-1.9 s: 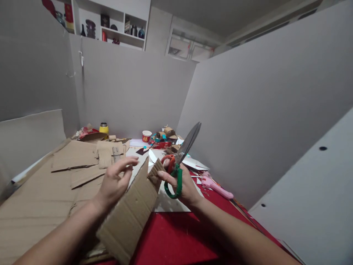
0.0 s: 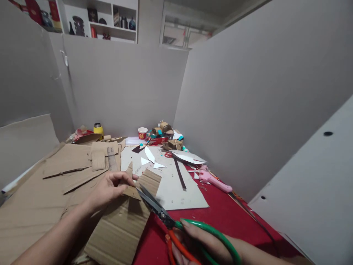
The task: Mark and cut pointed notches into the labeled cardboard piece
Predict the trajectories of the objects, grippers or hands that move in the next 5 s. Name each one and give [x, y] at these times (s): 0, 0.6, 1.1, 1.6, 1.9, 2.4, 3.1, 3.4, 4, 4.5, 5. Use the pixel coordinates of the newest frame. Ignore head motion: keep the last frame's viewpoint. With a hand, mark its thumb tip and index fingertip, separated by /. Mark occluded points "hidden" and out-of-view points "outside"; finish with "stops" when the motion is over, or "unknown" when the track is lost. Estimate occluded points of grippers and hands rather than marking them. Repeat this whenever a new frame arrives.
cardboard piece with white shipping label: [122, 222] [125, 222] [128, 219] [132, 222] [131, 225] [128, 224] [116, 234] [109, 241] [106, 245] [109, 245] [111, 243]
large scissors with green and red handles: [168, 220] [168, 222] [165, 216] [181, 214] [173, 202] [170, 194] [170, 193] [171, 194] [173, 200] stops
left hand: [133, 188]/[133, 188] [133, 194]/[133, 197] [137, 184]/[140, 184] [133, 177]/[135, 180] [134, 177]/[134, 181] [134, 178]/[135, 180] [136, 180]/[134, 186] [138, 182]/[139, 188] [140, 187]/[143, 192] stops
right hand: [180, 213]/outside [177, 208]/outside [174, 210]/[186, 263] [180, 227]/[192, 238] [173, 219]/[184, 210] [183, 203]/[186, 199] [183, 199]/[185, 197] [184, 199]/[187, 198] [186, 205]/[184, 199] [187, 204]/[189, 202] [179, 212]/[189, 205]

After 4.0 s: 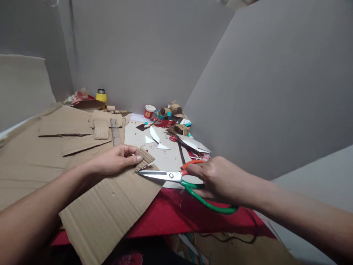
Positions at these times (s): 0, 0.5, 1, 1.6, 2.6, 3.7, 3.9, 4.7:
cardboard piece with white shipping label: [111, 210] [113, 210] [115, 209] [117, 208] [129, 206] [156, 193] [153, 167] [159, 139]
large scissors with green and red handles: [178, 177] [179, 178] [178, 177] [178, 177] [179, 172] [175, 142] [197, 136] [190, 132]
left hand: [151, 161]/[152, 166] [150, 159]/[153, 165] [148, 158]/[151, 163] [147, 156]/[149, 163] [144, 147]/[143, 155] [143, 172]/[154, 167] [139, 162]/[144, 134] [139, 167]/[149, 164]
right hand: [191, 184]/[188, 179] [193, 184]/[194, 181] [185, 189]/[193, 185] [189, 185]/[192, 183] [192, 179]/[190, 176] [160, 170]/[160, 161] [180, 178]/[178, 161] [175, 148]/[166, 140]

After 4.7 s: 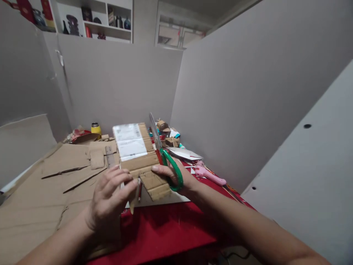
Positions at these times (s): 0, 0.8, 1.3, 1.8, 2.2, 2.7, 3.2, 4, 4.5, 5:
cardboard piece with white shipping label: [140, 162] [140, 162] [122, 151] [113, 144] [113, 147] [106, 148] [109, 149] [116, 151] [118, 152] [108, 144]
large scissors with green and red handles: [162, 151] [161, 160] [179, 163] [158, 193] [152, 192] [149, 189] [149, 189] [153, 191] [156, 189] [185, 174]
left hand: [127, 189]/[134, 185] [136, 177]/[136, 173] [121, 162]/[121, 159] [116, 161]/[114, 153] [116, 161]/[115, 153] [114, 160]/[113, 151] [116, 162]/[116, 152] [119, 164]/[118, 152] [117, 165]/[118, 155] [111, 160]/[112, 150]
right hand: [151, 167]/[148, 160] [147, 172]/[149, 163] [167, 169]/[165, 175] [155, 208]/[157, 206] [145, 205]/[149, 206] [144, 202]/[148, 206] [143, 201]/[148, 207] [149, 200]/[156, 201] [153, 198]/[160, 197] [171, 182]/[172, 184]

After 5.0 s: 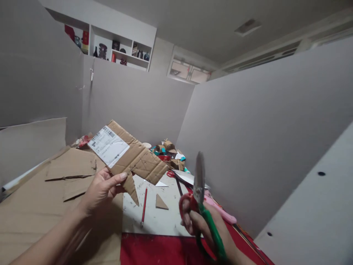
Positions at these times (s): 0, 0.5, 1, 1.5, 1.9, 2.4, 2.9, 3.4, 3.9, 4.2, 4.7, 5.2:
cardboard piece with white shipping label: [127, 156] [135, 169] [133, 162] [121, 155] [115, 153] [114, 153] [115, 155] stops
large scissors with green and red handles: [199, 202] [181, 178] [176, 179] [173, 198] [157, 222] [152, 217] [150, 215] [149, 215] [149, 214] [150, 215] [151, 217] [151, 221]
left hand: [129, 172]/[129, 163] [140, 184]/[140, 177] [148, 193]/[147, 185] [138, 181]/[132, 179] [136, 178]/[132, 176] [136, 178]/[133, 173] [136, 180]/[134, 174] [136, 182]/[133, 178] [136, 182]/[135, 181] [136, 183]/[134, 182] [136, 183]/[134, 184] [137, 185]/[134, 187]
right hand: [184, 209]/[183, 212] [162, 187]/[165, 185] [154, 188]/[160, 187] [165, 208]/[164, 214] [157, 251]/[153, 241] [148, 238]/[145, 233] [146, 233]/[139, 225] [144, 237]/[137, 226] [144, 237]/[138, 225] [146, 236]/[143, 233] [146, 237]/[144, 235] [148, 239]/[142, 240]

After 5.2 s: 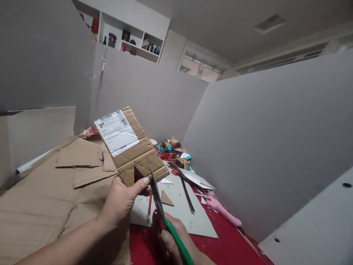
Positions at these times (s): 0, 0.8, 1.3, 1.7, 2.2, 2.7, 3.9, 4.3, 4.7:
cardboard piece with white shipping label: [130, 148] [129, 150] [130, 152] [131, 152] [134, 155] [133, 154] [137, 159] [138, 159] [134, 155]
large scissors with green and red handles: [162, 215] [161, 218] [162, 217] [162, 216] [164, 216] [164, 216] [166, 213] [165, 214] [205, 214]
left hand: [150, 178]/[146, 181] [147, 169]/[141, 167] [149, 172]/[143, 172] [149, 172]/[143, 172] [152, 177]/[146, 178] [148, 170]/[143, 161] [152, 175]/[147, 164] [150, 172]/[145, 160] [144, 166]/[140, 157]
right hand: [161, 232]/[151, 232] [161, 234]/[158, 242] [160, 231]/[148, 234] [162, 232]/[158, 243] [162, 228]/[151, 236] [163, 232]/[160, 243] [164, 225]/[164, 238] [165, 229]/[164, 239] [200, 222]/[182, 218]

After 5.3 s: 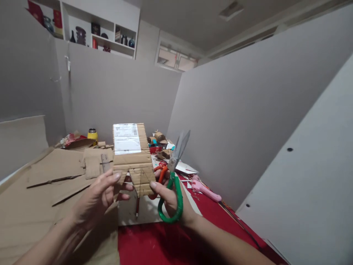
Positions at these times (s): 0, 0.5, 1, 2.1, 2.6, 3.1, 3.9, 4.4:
cardboard piece with white shipping label: [132, 159] [130, 154] [112, 153] [104, 150] [104, 149] [106, 151] [106, 154] [108, 154]
large scissors with green and red handles: [172, 171] [166, 171] [162, 192] [147, 210] stops
left hand: [126, 176]/[130, 172] [140, 194]/[139, 179] [129, 178]/[127, 172] [127, 178]/[120, 170] [128, 179]/[120, 169] [129, 179]/[122, 169] [126, 178]/[122, 173] [128, 180]/[125, 176]
right hand: [152, 182]/[155, 179] [143, 183]/[147, 178] [157, 202]/[155, 209] [147, 230]/[145, 235] [149, 227]/[150, 235] [149, 229]/[152, 235] [147, 229]/[150, 237] [146, 229]/[156, 238]

